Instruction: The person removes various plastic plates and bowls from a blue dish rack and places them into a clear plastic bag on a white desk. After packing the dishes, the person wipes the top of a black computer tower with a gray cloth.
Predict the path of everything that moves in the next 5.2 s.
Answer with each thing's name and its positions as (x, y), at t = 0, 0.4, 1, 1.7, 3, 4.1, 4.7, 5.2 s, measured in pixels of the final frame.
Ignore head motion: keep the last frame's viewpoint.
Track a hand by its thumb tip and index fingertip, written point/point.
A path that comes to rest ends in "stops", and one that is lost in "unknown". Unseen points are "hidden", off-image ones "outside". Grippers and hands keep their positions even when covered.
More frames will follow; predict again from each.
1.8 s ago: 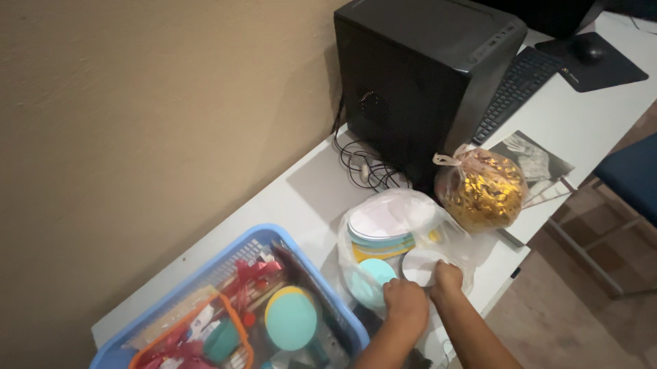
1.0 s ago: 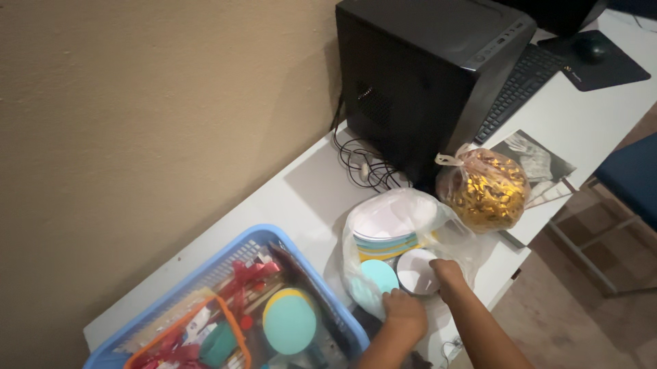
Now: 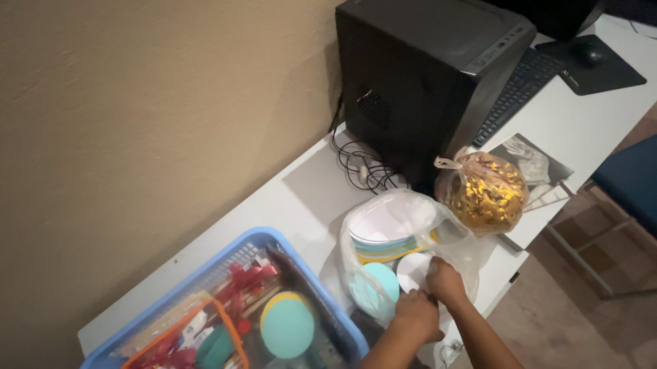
left hand: (439, 336)/(428, 306) (432, 332)/(421, 293) (439, 335)/(421, 310) (387, 323)/(379, 277) (382, 304)/(387, 264) (401, 276)/(399, 258) (406, 279)/(404, 258) (406, 284)/(398, 269)
right hand: (433, 273)/(434, 258) (419, 288)/(432, 251) (420, 300)/(428, 248) (409, 312)/(410, 311) (387, 298)/(385, 297) (423, 268)/(427, 253) (430, 271)/(436, 263) (430, 273)/(436, 264)

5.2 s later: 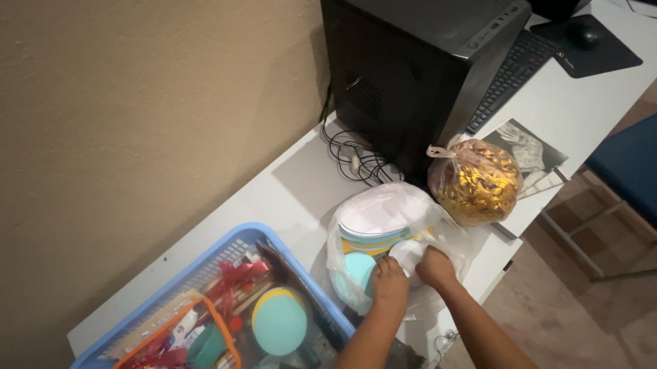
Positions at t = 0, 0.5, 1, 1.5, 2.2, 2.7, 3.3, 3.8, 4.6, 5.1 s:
stack of discs, white top: (409, 258) (406, 263) (412, 267) (408, 269) (403, 281) stops
left hand: (397, 278)/(389, 263) (395, 268)/(389, 249) (399, 271)/(392, 249) (394, 267)/(385, 249) (356, 271)/(350, 239) (311, 328)/(289, 282) (306, 335)/(295, 288) (307, 341)/(299, 288) (310, 344)/(294, 286) (317, 342)/(282, 264)
right hand: (421, 265)/(427, 256) (423, 268)/(424, 254) (425, 272)/(426, 258) (422, 273)/(423, 263) (373, 268)/(365, 257) (310, 316)/(312, 298) (335, 340)/(335, 326) (334, 338)/(338, 323) (310, 302)/(314, 321) (309, 307)/(303, 302)

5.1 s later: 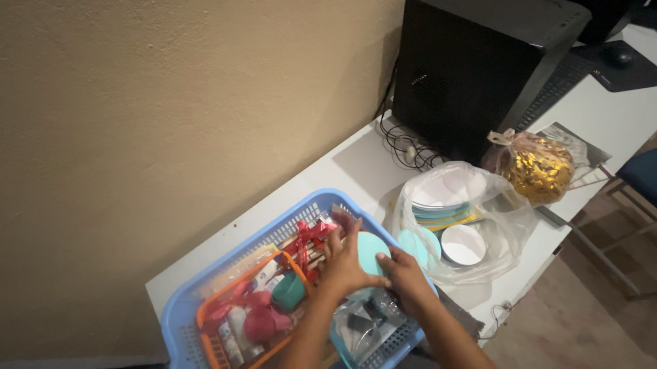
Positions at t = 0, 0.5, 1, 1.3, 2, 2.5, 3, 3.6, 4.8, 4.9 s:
stack of discs, teal top with yellow edge: (370, 254) (388, 222) (430, 207) (468, 209) (461, 237) (463, 238) (461, 239) (467, 240) stops
left hand: (387, 285)/(356, 218) (375, 217)/(366, 209) (421, 205)/(402, 194) (454, 209)/(429, 198) (441, 235)/(432, 232) (445, 239)/(435, 233) (446, 237)/(434, 235) (451, 227)/(440, 218) (372, 282)/(351, 243) (373, 279)/(352, 244)
right hand: (380, 255)/(371, 254) (406, 217)/(398, 212) (453, 202)/(440, 204) (485, 210)/(469, 210) (471, 236)/(463, 243) (467, 234)/(465, 249) (466, 234)/(467, 243) (471, 234)/(476, 242) (381, 277)/(378, 272) (381, 276)/(379, 269)

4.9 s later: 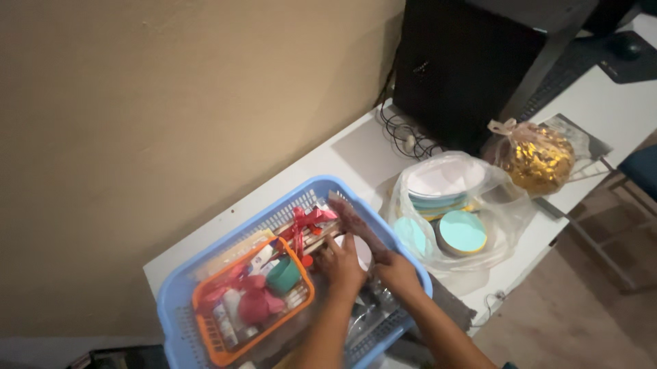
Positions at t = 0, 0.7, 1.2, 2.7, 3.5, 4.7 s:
stack of discs, white top with green edge: (354, 253) (356, 253) (348, 245) (388, 203) (390, 198) (461, 185)
left hand: (368, 268)/(348, 233) (370, 274)/(348, 232) (367, 263)/(340, 221) (383, 194)/(376, 186) (384, 191)/(380, 185) (456, 178)/(432, 163)
right hand: (377, 266)/(374, 259) (382, 271)/(380, 262) (375, 260)/(373, 261) (409, 196)/(396, 195) (397, 236)/(412, 236) (486, 181)/(464, 179)

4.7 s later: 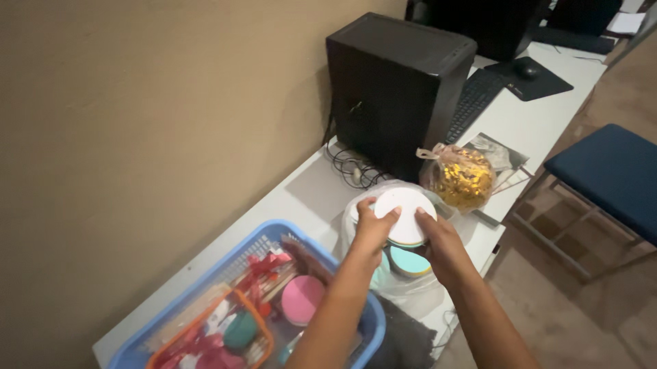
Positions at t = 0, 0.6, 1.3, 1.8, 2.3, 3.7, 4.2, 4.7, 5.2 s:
stack of discs, white top with green edge: (404, 215) (407, 238) (379, 256) (384, 261) (382, 264) (382, 260) (377, 267) stops
left hand: (399, 209)/(379, 198) (375, 271)/(371, 265) (379, 261)/(369, 257) (380, 260)/(378, 256) (380, 278)/(384, 244) (378, 281)/(380, 246) (384, 266)/(381, 240) (330, 254)/(321, 228) (314, 301)/(296, 287)
right hand: (421, 210)/(405, 210) (414, 233)/(424, 230) (379, 259)/(384, 262) (387, 266)/(389, 275) (392, 284)/(392, 285) (388, 273)/(383, 278) (398, 269)/(402, 273) (362, 262)/(360, 254) (333, 301)/(331, 287)

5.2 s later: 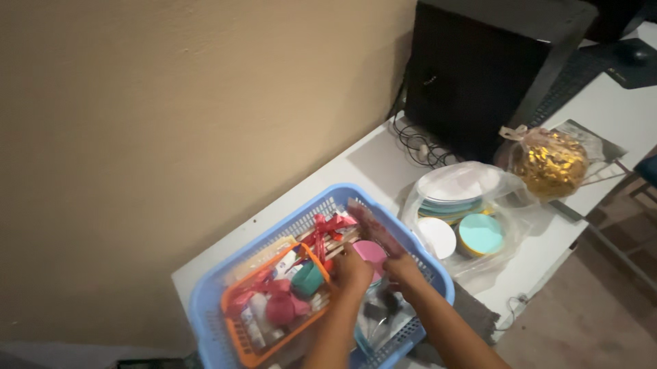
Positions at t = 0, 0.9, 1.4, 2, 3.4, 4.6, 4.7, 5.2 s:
stack of discs, pink top: (369, 260) (380, 243) (406, 211) (455, 201) (458, 213) (463, 194) stops
left hand: (368, 263)/(350, 248) (367, 248)/(354, 246) (391, 209)/(393, 202) (446, 192)/(446, 183) (440, 189)/(470, 199) (439, 176)/(471, 180) (438, 176)/(470, 181) (444, 181)/(468, 185)
right hand: (385, 267)/(383, 254) (386, 250)/(387, 246) (416, 222)/(416, 213) (479, 199)/(476, 189) (472, 210)/(468, 204) (455, 212)/(477, 169) (456, 214)/(478, 170) (461, 215)/(483, 168)

